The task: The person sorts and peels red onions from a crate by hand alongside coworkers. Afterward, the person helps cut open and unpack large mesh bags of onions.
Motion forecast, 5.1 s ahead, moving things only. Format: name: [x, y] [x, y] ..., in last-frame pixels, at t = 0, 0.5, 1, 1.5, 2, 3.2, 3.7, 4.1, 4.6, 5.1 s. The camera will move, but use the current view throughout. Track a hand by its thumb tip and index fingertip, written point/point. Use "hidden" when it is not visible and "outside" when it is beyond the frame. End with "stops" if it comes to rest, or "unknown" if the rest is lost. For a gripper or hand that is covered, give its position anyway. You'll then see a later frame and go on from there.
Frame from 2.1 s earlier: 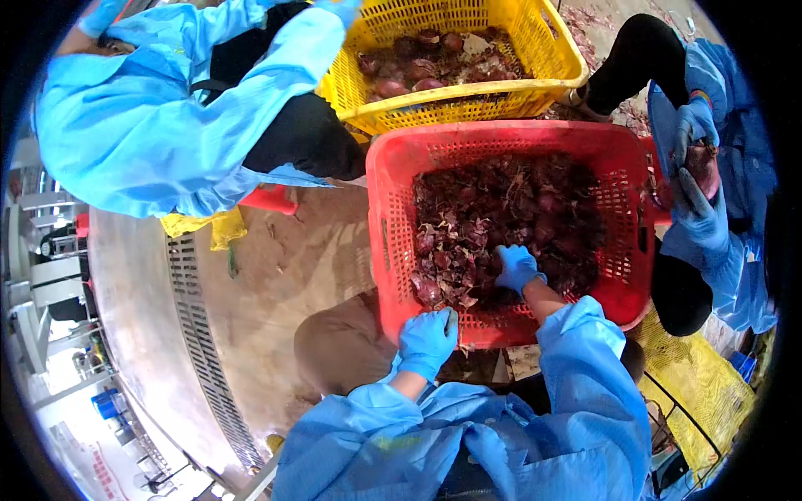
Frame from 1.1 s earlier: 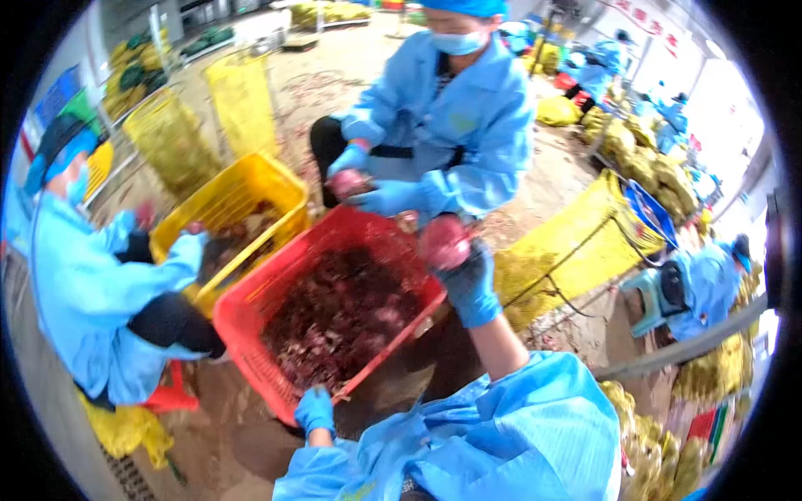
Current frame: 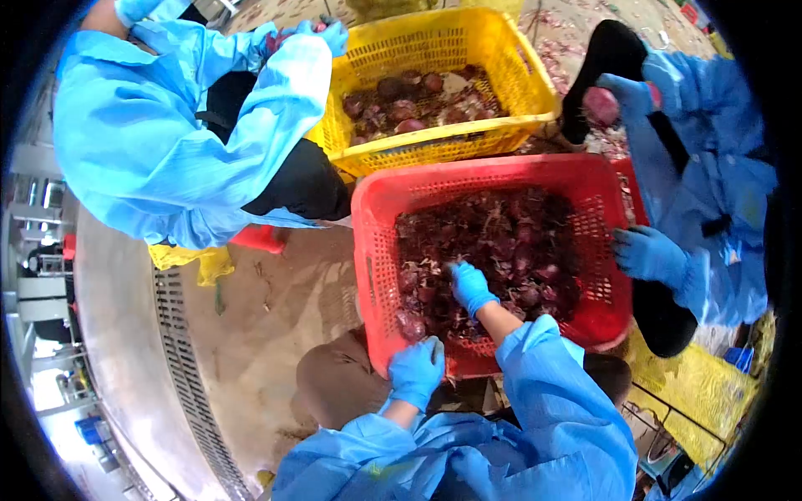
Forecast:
red onion: hidden hidden hidden hidden [438, 342] [439, 349] [705, 432] hidden hidden hidden
left hand: [440, 345]/[432, 349] [443, 358]/[439, 358] [437, 327]/[438, 323] [436, 334]/[449, 326] [409, 326]/[436, 314] [449, 364]/[446, 332] [410, 318]/[413, 301] [413, 318]/[416, 310] [434, 345]/[420, 345] [440, 344]/[431, 346]
right hand: [456, 279]/[450, 268] [451, 305]/[461, 271] [465, 305]/[471, 285] [446, 339]/[450, 309] [462, 360]/[457, 329] [455, 376]/[442, 361] [709, 446]/[722, 420] unknown

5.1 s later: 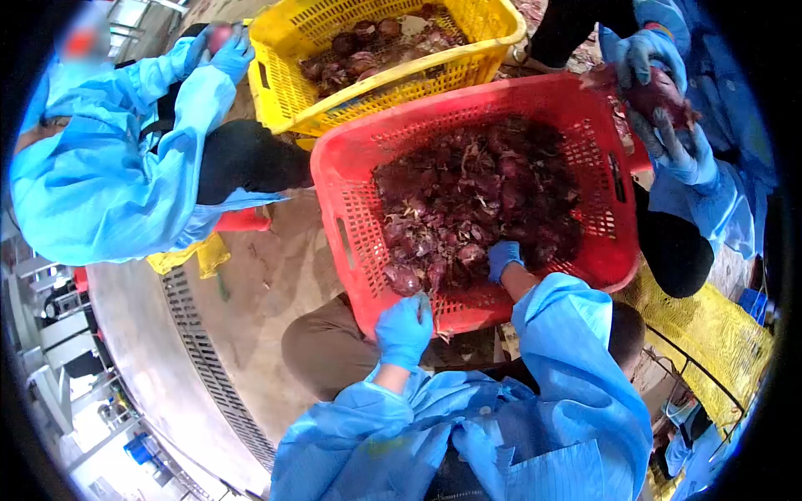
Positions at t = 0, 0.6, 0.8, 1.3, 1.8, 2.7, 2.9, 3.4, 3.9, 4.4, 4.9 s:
red onion: hidden [459, 262] [436, 276] [417, 297] [435, 275] hidden hidden hidden hidden hidden hidden
red onion: hidden hidden hidden hidden hidden hidden hidden [483, 229] [467, 293] [450, 308] [429, 317]
left hand: [426, 300]/[418, 302] [427, 303]/[414, 293] [436, 308]/[400, 274] [433, 311]/[395, 283] [438, 308]/[390, 276] [433, 300]/[404, 270] [431, 301]/[405, 271] [427, 303]/[401, 273] [453, 333]/[426, 292] [461, 330]/[436, 284] [432, 321]/[435, 296]
right hand: [492, 274]/[497, 261] [466, 231]/[448, 239] [449, 248]/[435, 251] [433, 299]/[423, 265] [460, 258]/[441, 248] [498, 163]/[516, 152] [494, 172]/[515, 152] [483, 248]/[503, 194] [498, 273]/[457, 256] [465, 292]/[430, 287] [452, 316]/[425, 312]

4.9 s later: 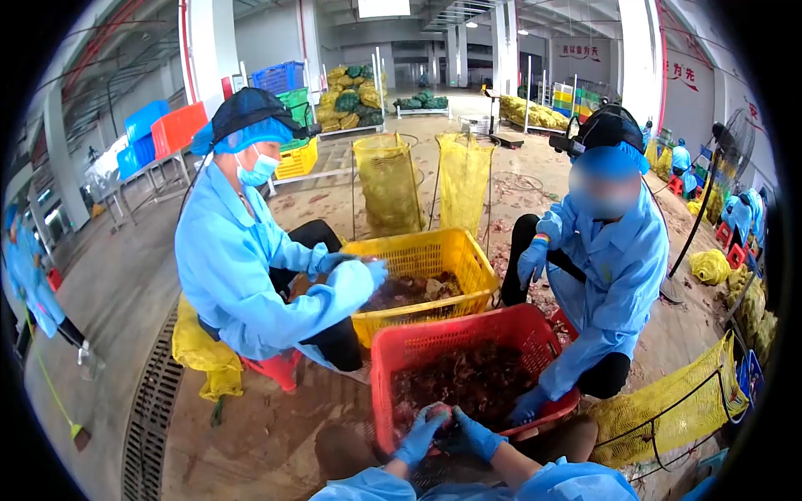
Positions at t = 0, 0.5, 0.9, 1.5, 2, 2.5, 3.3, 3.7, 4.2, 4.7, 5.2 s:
red onion: [439, 416] [463, 403] [745, 343] hidden hidden hidden hidden hidden hidden hidden hidden
red onion with loose skin: hidden hidden hidden hidden hidden [453, 398] [469, 397] [476, 395] [467, 399] [462, 396] [496, 367]
red onion: hidden hidden hidden hidden hidden hidden [449, 411] [427, 407] [417, 408] [436, 409] [466, 380]
left hand: [442, 412]/[442, 406] [459, 415]/[451, 385] [430, 422]/[416, 410] [432, 433]/[423, 430] [432, 430]/[426, 429] [432, 430]/[423, 417] [464, 420]/[441, 390] [406, 402]/[416, 390] [392, 399]/[412, 394] [423, 400]/[426, 388] [418, 412]/[419, 401]
right hand: [455, 404]/[434, 421] [479, 393]/[463, 389] [755, 334]/[749, 330] [527, 401]/[520, 390] [467, 415]/[462, 397] [457, 394]/[445, 405] [488, 392]/[450, 394] [482, 401]/[467, 389] [488, 389]/[458, 392] [489, 387]/[443, 386] [507, 369]/[482, 355]

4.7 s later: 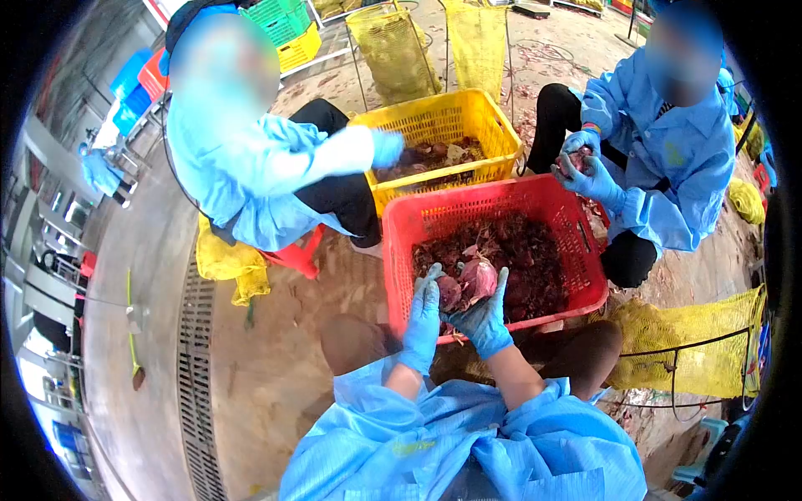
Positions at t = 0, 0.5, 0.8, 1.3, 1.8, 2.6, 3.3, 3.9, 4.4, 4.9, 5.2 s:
red onion with loose skin: [477, 278] [516, 246] [512, 235] [508, 236] [504, 237] hidden hidden hidden hidden hidden hidden
red onion: [447, 293] [482, 259] [479, 246] [466, 287] [455, 315] [467, 298] [478, 280] [473, 20] hidden hidden hidden
left hand: [430, 283]/[436, 268] [428, 295]/[430, 282] [440, 308]/[434, 307] [478, 298]/[466, 262] [469, 323]/[462, 310] [456, 313]/[440, 292] [473, 304]/[461, 276] [456, 309]/[449, 301] [454, 316]/[448, 312] [456, 315]/[447, 325] [457, 318]/[450, 324]
right hand: [508, 270]/[457, 264] [528, 250]/[501, 230] [540, 232]/[501, 214] [515, 273]/[494, 267] [524, 228]/[501, 228] [480, 35]/[472, 38] [479, 281]/[475, 273] [488, 18]/[471, 30] [470, 213]/[463, 208] [524, 305]/[523, 301] [489, 320]/[475, 310]

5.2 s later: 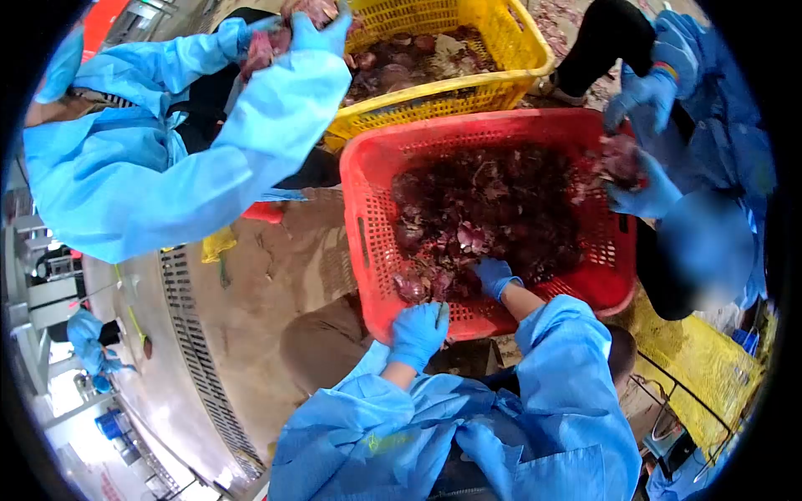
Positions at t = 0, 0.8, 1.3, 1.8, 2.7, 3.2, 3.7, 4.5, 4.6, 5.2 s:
red onion: hidden [461, 264] [475, 277] [473, 260] hidden hidden hidden hidden hidden hidden
shiny red onion: hidden hidden hidden hidden [406, 284] [406, 284] [406, 284] [408, 287] [418, 284] [437, 294]
left hand: [445, 309]/[437, 311] [443, 310]/[434, 311] [441, 310]/[431, 311] [445, 309]/[439, 312] [448, 309]/[438, 316] [451, 326]/[442, 327] [452, 314]/[440, 321] [449, 323]/[441, 326] [451, 318]/[442, 323] [442, 301]/[394, 270]
right hand: [487, 281]/[471, 266] [483, 252]/[453, 252] [479, 292]/[486, 255] [492, 233]/[475, 239] [501, 227]/[494, 219] [409, 245]/[404, 213] [418, 209]/[417, 172] [417, 302]/[410, 278] [424, 291]/[420, 275] [454, 267]/[434, 267]

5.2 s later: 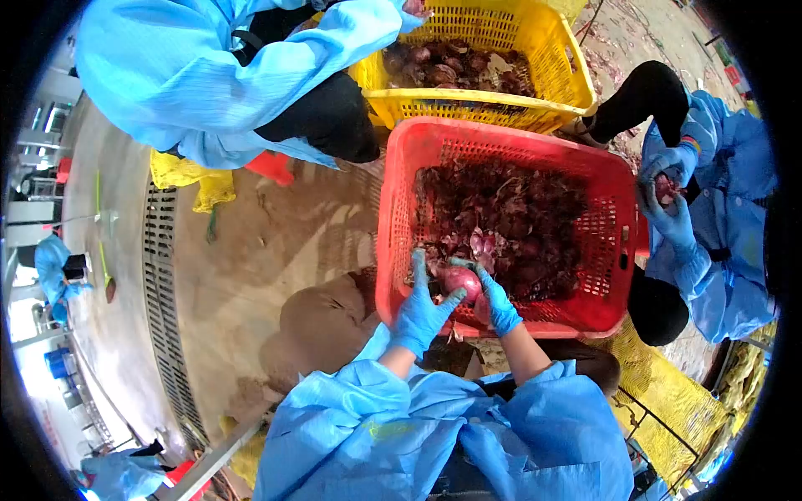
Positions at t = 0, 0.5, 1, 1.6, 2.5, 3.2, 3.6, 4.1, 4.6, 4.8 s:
shiny red onion: [461, 284] [467, 300] [457, 320] [528, 215] hidden hidden hidden hidden hidden hidden
red onion: hidden hidden hidden hidden hidden [488, 266] [552, 184] hidden hidden hidden
clump of onion skins and roots: hidden hidden hidden hidden hidden hidden hidden hidden [431, 273] [454, 268]
left hand: [461, 294]/[419, 255] [458, 300]/[455, 275] [441, 296]/[443, 276] [398, 264]/[372, 247] [393, 267]/[364, 255] [394, 262]/[370, 248] [395, 262]/[370, 246] [396, 264]/[370, 253] stops
right hand: [476, 264]/[454, 261] [480, 271]/[480, 246] [478, 299]/[456, 282] [539, 195]/[522, 183] [476, 283]/[469, 260] [505, 256]/[475, 254] [580, 176]/[544, 164] [464, 265]/[461, 261] [433, 283]/[432, 261] [458, 276]/[451, 253]

